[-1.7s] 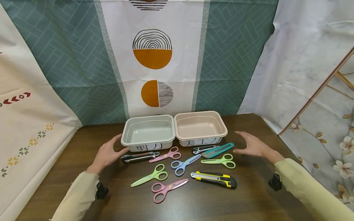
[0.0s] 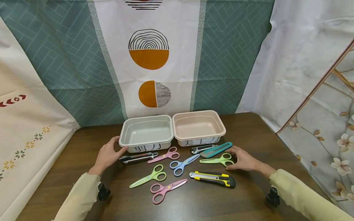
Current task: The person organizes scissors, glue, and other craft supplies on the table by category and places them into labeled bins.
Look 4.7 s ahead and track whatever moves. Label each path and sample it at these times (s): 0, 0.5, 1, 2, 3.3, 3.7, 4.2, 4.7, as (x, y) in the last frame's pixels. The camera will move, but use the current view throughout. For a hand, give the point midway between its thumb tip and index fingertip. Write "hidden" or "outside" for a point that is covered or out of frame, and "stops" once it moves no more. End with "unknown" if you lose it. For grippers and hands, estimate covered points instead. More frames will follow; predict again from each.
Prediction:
light green scissors: (218, 160) (218, 160) (218, 160) (213, 154) (196, 139) (190, 134) (179, 131) (170, 129)
right hand: (224, 160) (224, 161) (224, 161) (219, 155) (202, 139) (195, 134) (183, 130) (174, 129)

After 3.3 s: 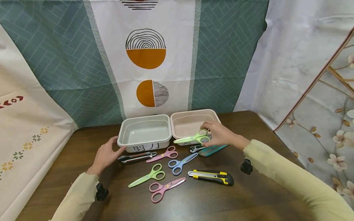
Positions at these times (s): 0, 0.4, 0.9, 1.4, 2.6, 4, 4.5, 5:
light green scissors: (194, 138) (188, 133) (177, 130) (168, 128) (160, 131) (152, 139) stops
right hand: (200, 138) (193, 133) (181, 129) (173, 128) (162, 129) (158, 130) (162, 138) (171, 146)

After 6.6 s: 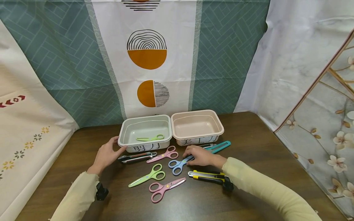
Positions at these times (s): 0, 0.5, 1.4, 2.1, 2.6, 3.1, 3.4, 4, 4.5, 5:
light blue scissors: (181, 163) (182, 163) (181, 164) (181, 162) (180, 156) (174, 141) (173, 139) (169, 135) (163, 132) (161, 132)
right hand: (183, 161) (184, 162) (185, 164) (185, 161) (183, 155) (180, 141) (178, 138) (174, 134) (167, 131) (165, 131)

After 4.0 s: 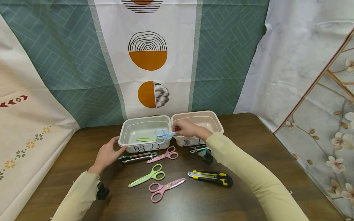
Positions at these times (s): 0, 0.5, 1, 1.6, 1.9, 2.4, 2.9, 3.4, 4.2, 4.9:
light blue scissors: (168, 135) (162, 132) (160, 132) (156, 135) (154, 140) (146, 140) stops
right hand: (173, 134) (166, 132) (164, 132) (160, 134) (158, 135) (159, 133) (160, 133) (162, 134) (165, 142) (166, 159)

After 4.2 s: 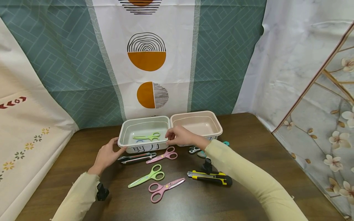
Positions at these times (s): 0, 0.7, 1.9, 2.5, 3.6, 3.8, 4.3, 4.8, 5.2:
pink scissors with yellow pivot: (165, 187) (165, 187) (165, 187) (166, 185) (167, 184) (167, 182) (168, 177) (167, 166) (165, 155)
right hand: (164, 142) (166, 159) (170, 179) (173, 183) (174, 181) (175, 180) (176, 173) (174, 163) (173, 153)

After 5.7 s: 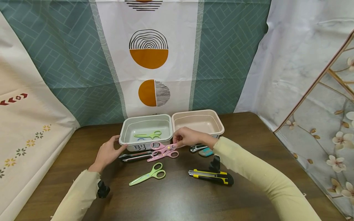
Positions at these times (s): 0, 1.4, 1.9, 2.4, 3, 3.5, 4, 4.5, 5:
pink scissors with yellow pivot: (166, 148) (158, 135) (157, 133) (155, 135) (153, 138) (153, 140) hidden hidden hidden
right hand: (174, 146) (165, 134) (164, 133) (161, 134) (158, 135) (157, 134) (157, 130) (161, 131) (160, 137)

